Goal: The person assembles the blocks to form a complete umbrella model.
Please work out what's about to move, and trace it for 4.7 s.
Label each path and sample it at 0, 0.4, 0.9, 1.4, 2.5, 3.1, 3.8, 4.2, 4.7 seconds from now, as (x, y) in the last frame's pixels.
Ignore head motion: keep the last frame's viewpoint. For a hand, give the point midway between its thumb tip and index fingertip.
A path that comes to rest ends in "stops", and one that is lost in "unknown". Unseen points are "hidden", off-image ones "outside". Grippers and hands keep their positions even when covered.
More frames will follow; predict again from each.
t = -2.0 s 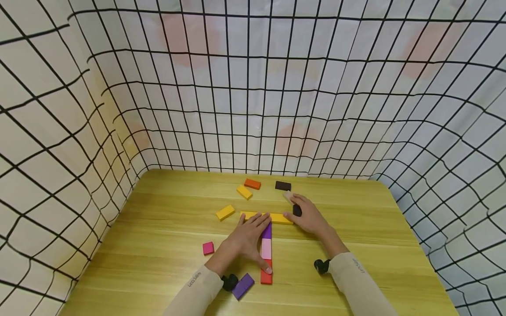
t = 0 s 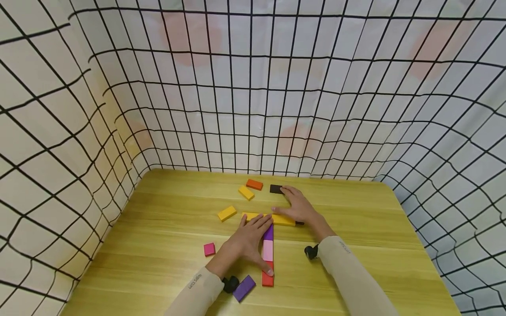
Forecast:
right hand: (280, 197) (280, 198) (281, 199) (283, 198) (286, 199) (284, 199) (288, 205) stops

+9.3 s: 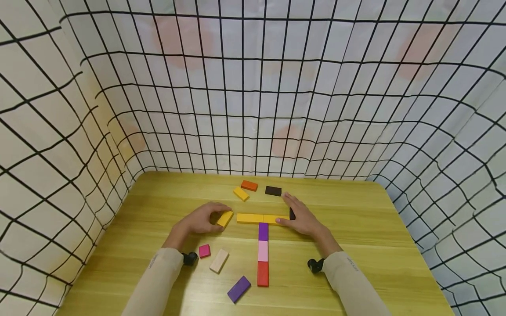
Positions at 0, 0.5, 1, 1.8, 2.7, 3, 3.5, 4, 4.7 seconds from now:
yellow block: (225, 219) (225, 213) (229, 211) stops
left hand: (232, 218) (233, 213) (237, 211) (237, 211) (238, 211) (238, 211) (238, 209) (237, 199) (241, 190)

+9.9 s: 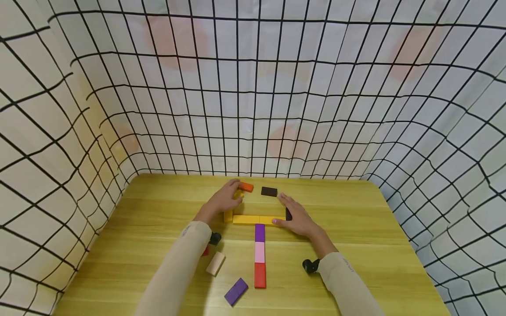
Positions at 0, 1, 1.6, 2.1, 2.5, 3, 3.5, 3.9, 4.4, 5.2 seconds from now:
left hand: (246, 191) (253, 197) (253, 199) unknown

